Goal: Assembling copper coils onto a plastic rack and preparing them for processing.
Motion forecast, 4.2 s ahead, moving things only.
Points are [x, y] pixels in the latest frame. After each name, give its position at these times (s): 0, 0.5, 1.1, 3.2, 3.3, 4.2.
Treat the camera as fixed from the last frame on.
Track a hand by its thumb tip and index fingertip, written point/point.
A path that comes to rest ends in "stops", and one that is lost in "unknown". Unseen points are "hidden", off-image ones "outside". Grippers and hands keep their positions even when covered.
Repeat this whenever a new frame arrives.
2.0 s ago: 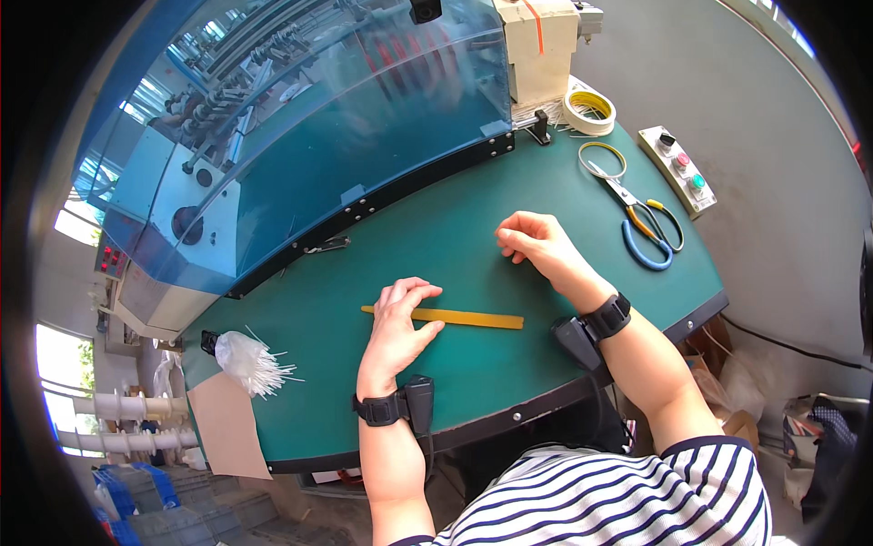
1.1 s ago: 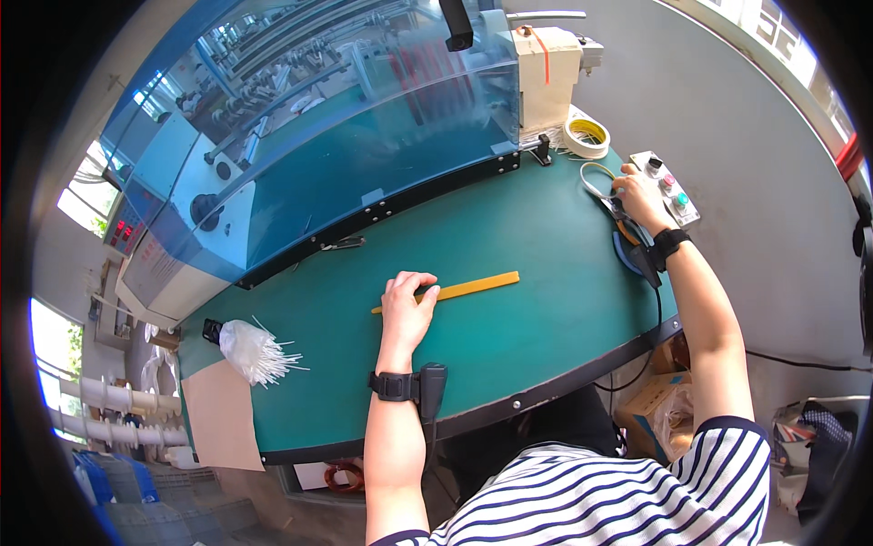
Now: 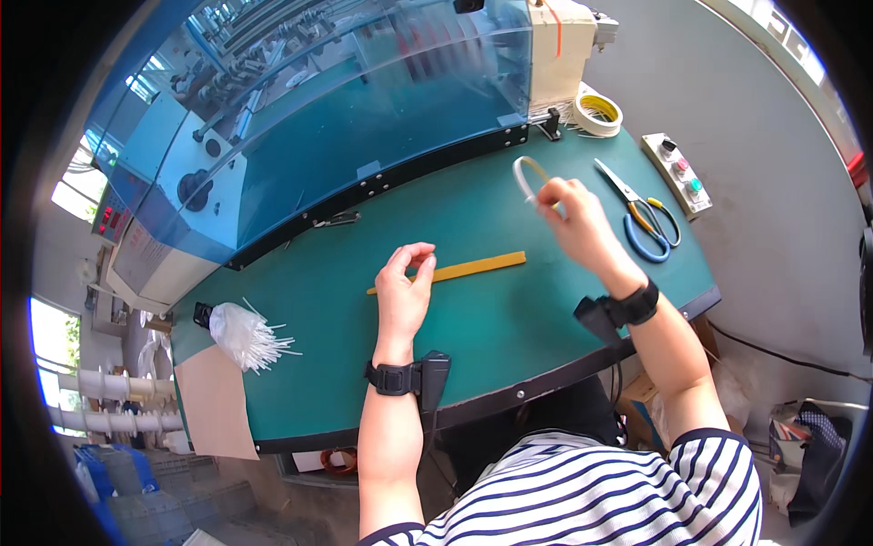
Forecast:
thin yellowish tape ring: [536, 186] [475, 230] [477, 232] [584, 154] stops
left hand: [431, 259]/[432, 250] [465, 272]/[453, 255] [461, 276]/[459, 270] [412, 254]/[418, 249] [409, 261]/[414, 256] [404, 276]/[412, 271]
right hand: [548, 208]/[547, 202] [490, 267]/[482, 261] [488, 273]/[487, 266] unknown

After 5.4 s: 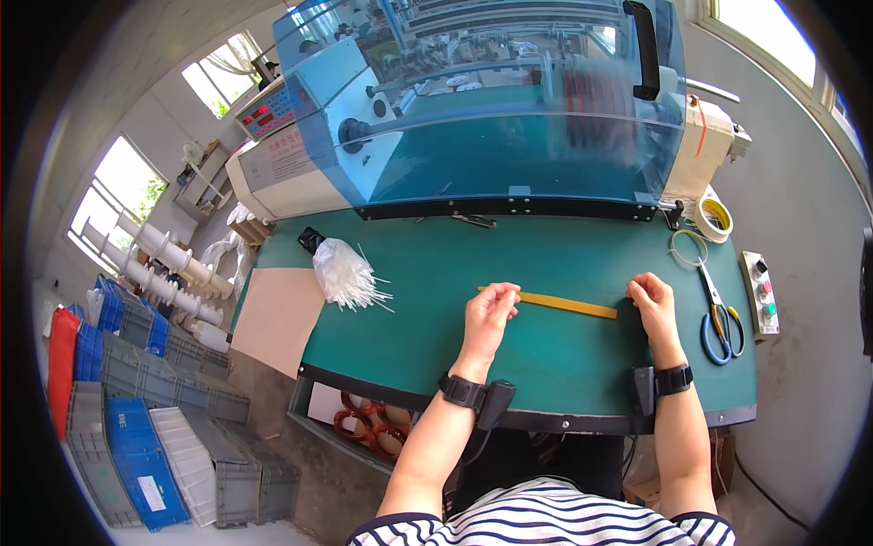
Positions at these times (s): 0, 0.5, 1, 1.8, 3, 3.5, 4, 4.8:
left hand: [513, 291]/[520, 289] [513, 291]/[520, 290] [512, 293]/[517, 291] [516, 295]/[512, 309] [516, 296]/[518, 299] unknown

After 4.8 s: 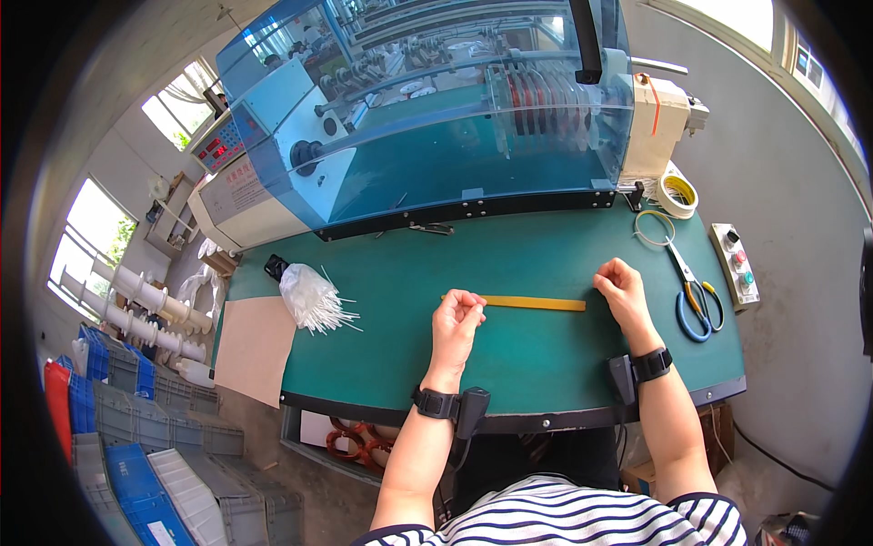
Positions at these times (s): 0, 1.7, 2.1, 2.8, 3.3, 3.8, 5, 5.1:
yellow flat tapered stick: [516, 302] [516, 302] [516, 302] [516, 302] [516, 302] [516, 302] [473, 280] [474, 284]
left hand: [480, 305]/[475, 304] [474, 305]/[472, 305] [476, 304]/[471, 304] [473, 305]/[471, 305] [477, 304]/[474, 304] [483, 303]/[484, 301] [469, 281]/[472, 272] [506, 243]/[503, 227]
right hand: [594, 276]/[599, 281] [604, 272]/[597, 274] [598, 276]/[602, 279] [605, 281]/[602, 278] [603, 282]/[602, 279] [602, 281]/[599, 273] [677, 304]/[700, 273] [676, 304]/[700, 273]

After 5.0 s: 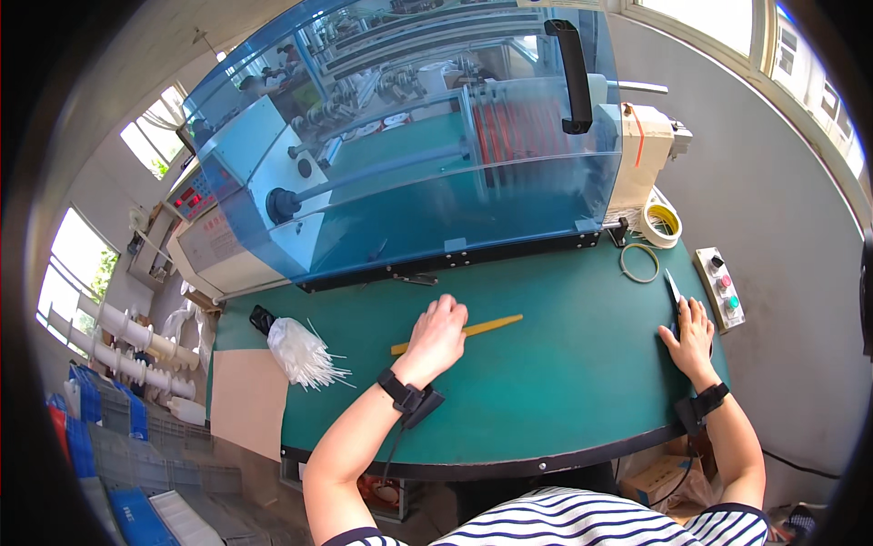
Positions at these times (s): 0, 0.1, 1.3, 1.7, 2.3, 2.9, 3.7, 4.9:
yellow flat tapered stick: [461, 332] [462, 336] [462, 336] [462, 336] [462, 336] [462, 336] [462, 336] [632, 207]
scissors with blue and yellow handles: [678, 303] [678, 302] [682, 303] [687, 314] [632, 186] [518, 67] [681, 318] [681, 318]
blue transparent machine cover: [416, 143] [416, 143] [332, 164] [195, 211] [184, 196] stops
left hand: [457, 332]/[460, 323] [492, 296]/[489, 281] [464, 111]/[412, 79] [219, 210]/[213, 213] [435, 88]/[435, 88] [490, 68]/[491, 72] [459, 169]/[447, 161] [445, 202]/[448, 198]
right hand: [663, 331]/[684, 299] [662, 332]/[684, 299] [673, 328]/[687, 297] [688, 333]/[695, 304] [633, 203]/[647, 190] [532, 71]/[530, 61] [635, 322]/[641, 307] [589, 225]/[585, 220]

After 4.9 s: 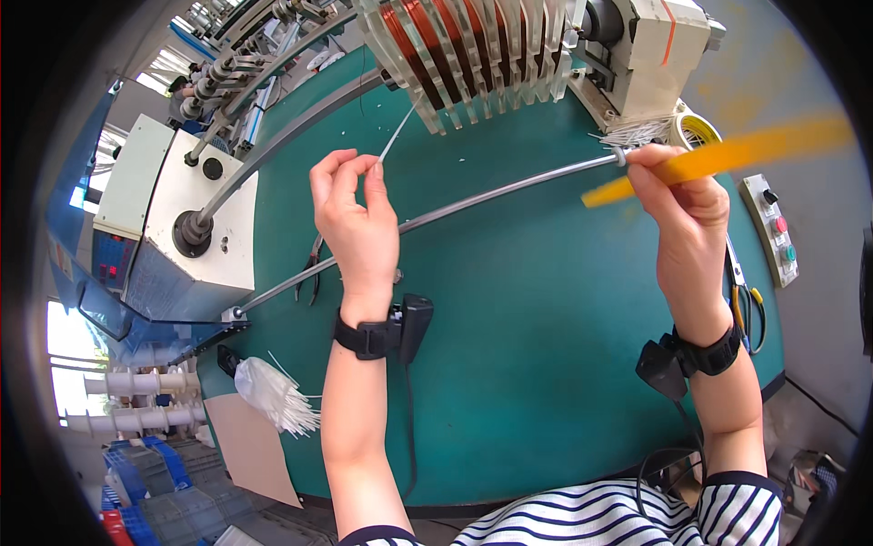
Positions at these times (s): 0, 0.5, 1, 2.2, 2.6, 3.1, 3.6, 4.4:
yellow flat tapered stick: [723, 154] [569, 191] [551, 183] [571, 189] [563, 180] [542, 181] [572, 182] [567, 183]
thin white sleeve strip: [397, 134] [465, 85] [465, 81] [461, 88] [458, 83] stops
left hand: [375, 165]/[377, 157] [507, 94]/[502, 87] [505, 94]/[501, 80] [513, 104]/[508, 93] [509, 93]/[503, 78] [493, 94]/[494, 78] [502, 87]/[499, 76] [497, 91]/[496, 91]
right hand: [633, 173]/[624, 164] [494, 133]/[483, 109] [477, 129]/[467, 109] [512, 139]/[497, 116] [494, 129]/[482, 110] [477, 125]/[465, 106] [511, 129]/[499, 110] [508, 124]/[494, 104]

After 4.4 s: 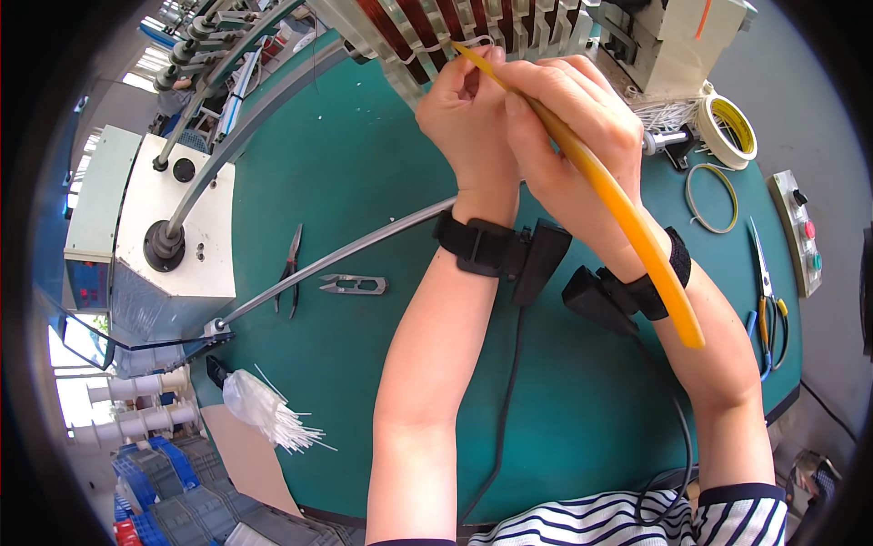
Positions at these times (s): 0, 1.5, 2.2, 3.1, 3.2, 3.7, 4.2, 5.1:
yellow flat tapered stick: [603, 182] [644, 134] [717, 2] [722, 135] [717, 135] [703, 124] [665, 139] [665, 142]
thin white sleeve strip: [445, 46] [423, 22] stops
thin white sleeve strip: hidden [582, 34] [538, 44] [531, 9] [528, 10] [529, 8] [522, 12] [525, 4]
left hand: [501, 55]/[501, 56] [555, 85]/[556, 48] [546, 44]/[544, 46] [497, 21]/[482, 34] [495, 22]/[479, 33] [505, 18]/[490, 27] [500, 20]/[489, 30] [498, 40]/[499, 36]
right hand: [520, 96]/[500, 69] [599, 88]/[597, 77] outside [646, 45]/[647, 30] [637, 44]/[637, 29] [627, 35]/[629, 23] [586, 45]/[587, 30] [580, 48]/[579, 33]

